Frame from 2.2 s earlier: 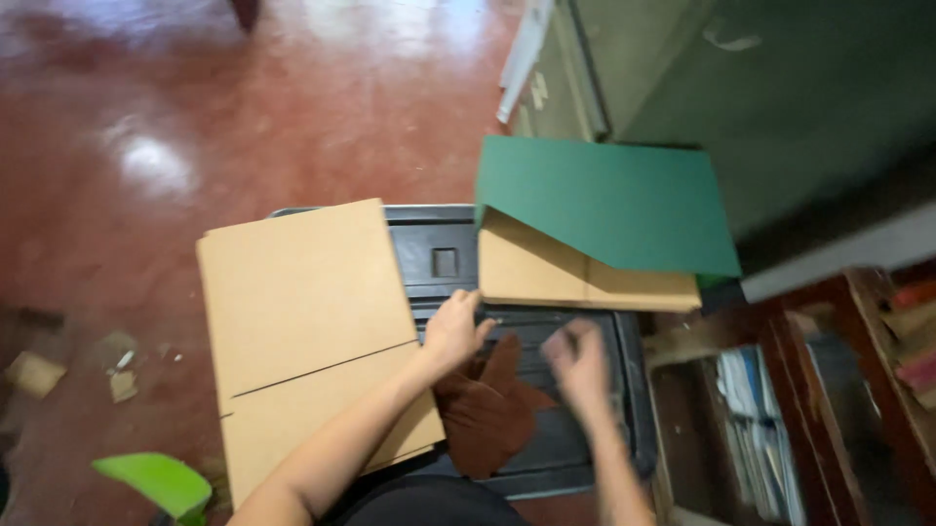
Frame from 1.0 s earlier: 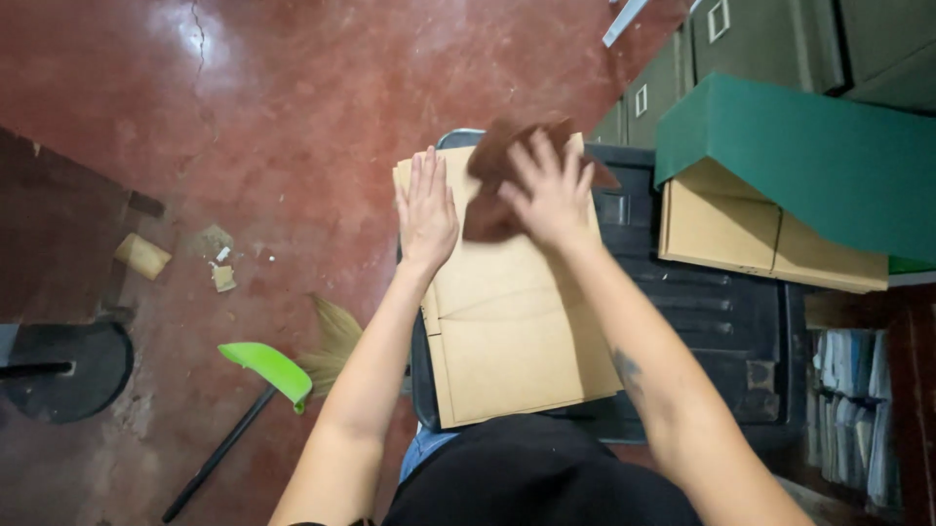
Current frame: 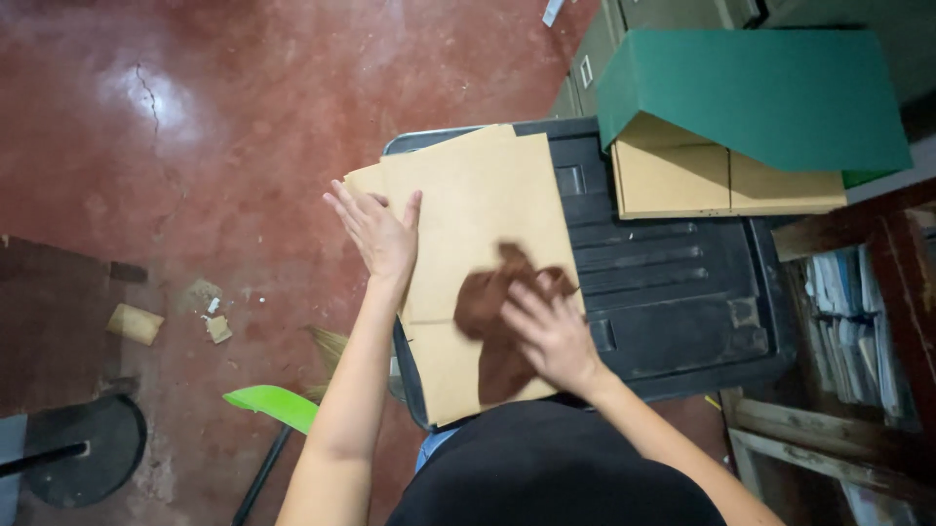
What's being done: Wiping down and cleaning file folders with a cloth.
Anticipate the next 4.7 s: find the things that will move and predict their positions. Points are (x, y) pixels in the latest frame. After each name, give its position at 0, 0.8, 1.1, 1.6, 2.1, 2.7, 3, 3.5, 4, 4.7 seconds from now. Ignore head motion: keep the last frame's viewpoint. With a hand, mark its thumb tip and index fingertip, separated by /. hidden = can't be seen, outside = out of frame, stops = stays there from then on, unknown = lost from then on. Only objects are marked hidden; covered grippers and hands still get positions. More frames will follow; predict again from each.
brown cloth: (507, 319) (764, 292) (843, 315) (657, 217) (504, 196) (486, 157) (486, 246) (625, 319) stops
manila folder with elastic cord: (483, 278) (676, 276) (743, 251) (495, 243) (491, 261) (489, 265) (486, 258) (487, 252) (714, 248) (741, 235)
left hand: (424, 202)/(385, 207) (650, 331)/(639, 258) (575, 245)/(539, 196) (448, 239)/(428, 213) (435, 234)/(403, 235) (426, 240)/(399, 241) (428, 236)/(398, 235) (414, 231)/(395, 230) (629, 229)/(610, 215) (645, 281)/(620, 236)
right hand: (517, 339)/(501, 309) (713, 303)/(782, 252) (812, 316)/(857, 280) (659, 222)/(667, 203) (489, 221)/(487, 178) (464, 172)/(459, 138) (474, 263)/(460, 251) (618, 329)/(631, 301) (763, 323)/(773, 300) (727, 303)/(745, 304)

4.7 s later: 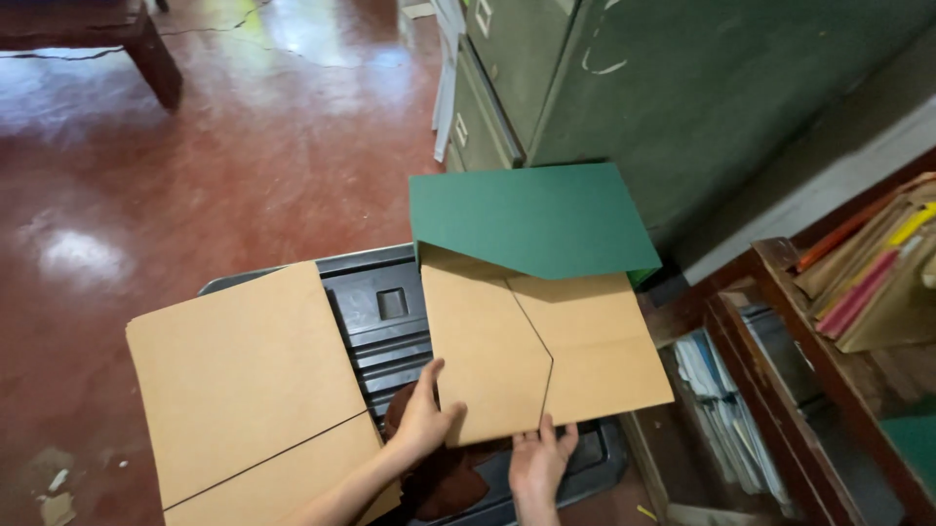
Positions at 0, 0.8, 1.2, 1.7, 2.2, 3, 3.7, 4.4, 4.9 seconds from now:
brown cloth: (443, 465) (443, 465) (447, 436) (332, 406) (282, 305) (382, 453) (410, 407) (318, 395) (343, 328)
manila folder with elastic cord: (538, 348) (515, 292) (485, 294) stops
manila folder with elastic cord: (256, 409) (256, 409) (256, 409) (264, 423) (244, 424) (254, 437) (289, 267) (238, 397) (252, 396)
left hand: (462, 404)/(439, 360) (458, 340)/(477, 306) (330, 367)/(302, 333) (238, 378)/(187, 370) (226, 371)/(185, 358) (234, 368)/(208, 377) (221, 348)/(244, 330) (219, 357)/(191, 347) (226, 346)/(196, 345)
right hand: (546, 414)/(567, 412) (516, 325)/(530, 326) (448, 440)/(443, 413) (366, 387)/(358, 347) (278, 309)/(279, 269) (376, 444)/(410, 388) (407, 426)/(424, 382) (315, 397)/(301, 347) (309, 362)/(307, 324)

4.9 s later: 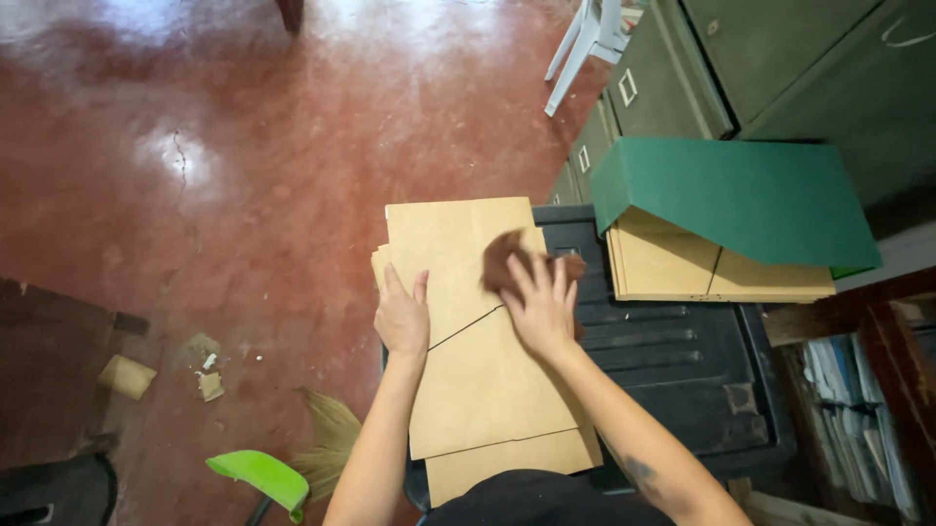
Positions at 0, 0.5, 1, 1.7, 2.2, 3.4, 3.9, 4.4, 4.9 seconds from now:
brown cloth: (524, 273) (519, 212) (545, 377) (575, 398) (595, 412) (595, 412) (595, 412) (595, 412) (604, 406)
manila folder with elastic cord: (480, 324) (483, 327) (472, 321) (704, 320) (762, 360) (736, 283) (712, 270) (723, 265) (705, 265)
manila folder with elastic cord: (512, 459) (512, 459) (512, 459) (512, 459) (512, 459) (512, 459) (512, 459) (512, 459) (527, 355)
left hand: (424, 273)/(390, 267) (419, 274)/(389, 267) (418, 269)/(387, 263) (582, 284)/(577, 276) (657, 376)/(649, 368) (696, 368)/(696, 306) (665, 310)/(678, 280) (663, 297)/(664, 257) (430, 325)/(389, 314)
right hand: (498, 300)/(501, 265) (487, 232)/(487, 202) (544, 412)/(539, 375) (726, 415)/(738, 395) (756, 411)/(775, 409) (760, 298)/(775, 316) (726, 277)/(753, 296) (671, 300)/(713, 285) (609, 384)/(598, 367)

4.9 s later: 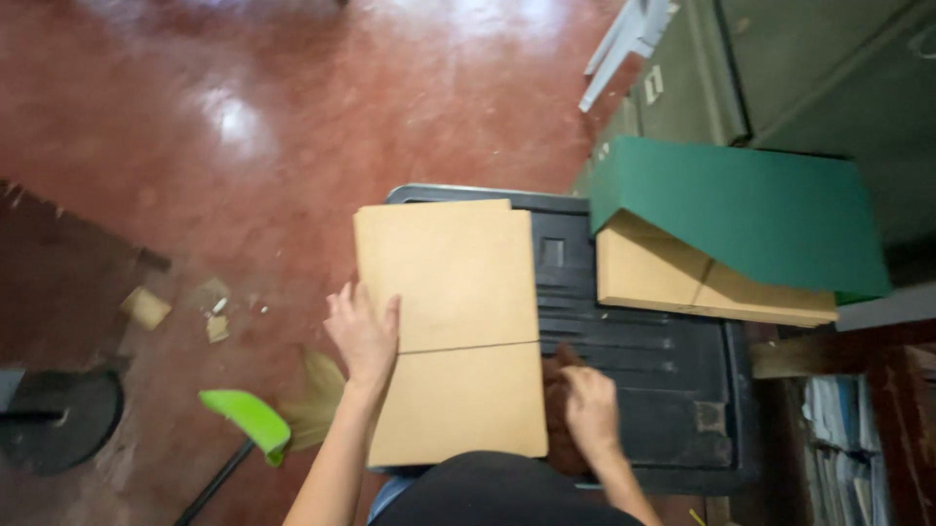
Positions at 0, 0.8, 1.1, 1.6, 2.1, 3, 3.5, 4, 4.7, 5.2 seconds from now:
brown cloth: (565, 409) (466, 266) (474, 229) (533, 317) (575, 401) (514, 307) (497, 237) (548, 243) (635, 339) (635, 339)
manila folder with elastic cord: (450, 336) (466, 338) (461, 339) (461, 333) (498, 311) (434, 335) (428, 337) (436, 326) (523, 362) (867, 440)
left hand: (396, 298)/(359, 282) (412, 250)/(385, 224) (410, 248)/(383, 223) (410, 246)/(382, 230) (428, 254)/(412, 256) (392, 273)/(384, 268) (406, 257)/(390, 271) (408, 252)/(392, 266) (682, 429)/(624, 386) (661, 476)/(622, 354)
right hand: (573, 389)/(565, 370) (437, 299)/(444, 255) (436, 264)/(455, 221) (516, 308)/(552, 279) (560, 390)/(606, 365) (492, 312)/(510, 281) (461, 247)/(481, 213) (521, 272)/(543, 242) (627, 405)/(656, 349) (832, 523)/(855, 525)

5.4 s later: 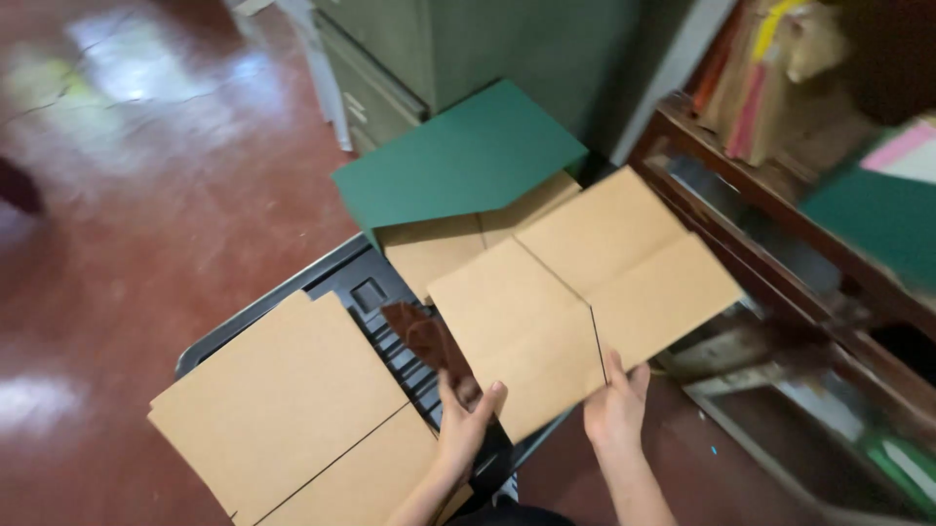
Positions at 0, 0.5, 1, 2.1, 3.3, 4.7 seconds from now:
brown cloth: (424, 336) (424, 336) (424, 336) (269, 478) (244, 428) (431, 437)
manila folder with elastic cord: (582, 300) (513, 264) (476, 230) (479, 240) stops
manila folder with elastic cord: (300, 431) (300, 431) (300, 431) (340, 441) (324, 437) (390, 352)
left hand: (496, 389)/(448, 366) (455, 329)/(433, 307) (465, 288)/(458, 254) (256, 405)/(202, 404) (236, 407)/(194, 396) (302, 392)/(297, 381)
right hand: (611, 352)/(624, 344) (545, 298)/(557, 289) (492, 234)/(498, 244) (339, 512)/(304, 463) (311, 461)/(285, 436) (430, 401)/(457, 349)

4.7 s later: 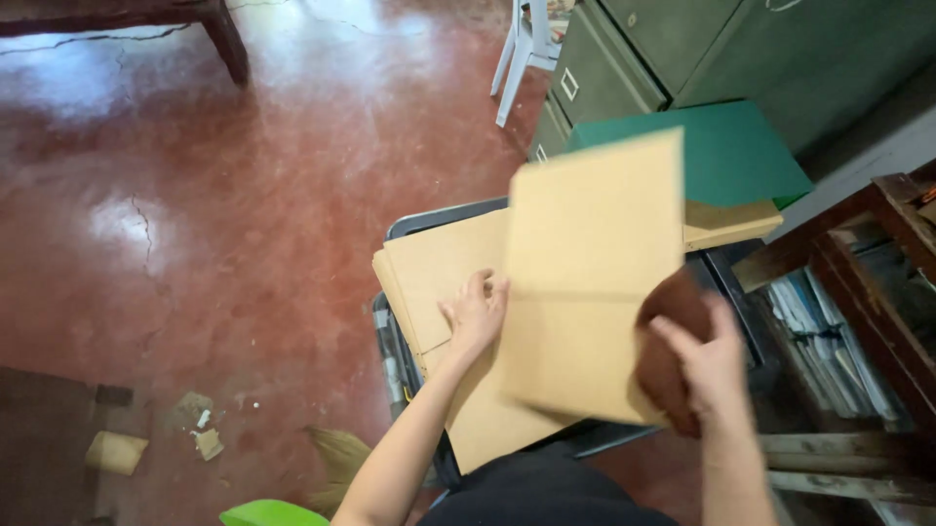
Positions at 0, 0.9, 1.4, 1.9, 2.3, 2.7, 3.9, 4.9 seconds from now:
brown cloth: (673, 348) (506, 323) (463, 243) (484, 235) (524, 355) (534, 352) (587, 385) (587, 385)
manila folder with elastic cord: (597, 278) (493, 305) (490, 302) (496, 298) (495, 298) (493, 303) (739, 305) (697, 210)
left hand: (504, 282)/(491, 273) (433, 276)/(398, 276) (436, 283)/(400, 274) (437, 280)/(403, 269) (436, 277)/(403, 275) (432, 278)/(402, 278) (610, 321)/(612, 313) (642, 247)/(646, 220)
right hand: (653, 325)/(687, 293) (495, 367)/(483, 323) (440, 268)/(437, 236) (480, 262)/(471, 233) (529, 407)/(508, 373) (558, 405)/(542, 369) (760, 360)/(746, 350) (711, 213)/(751, 223)

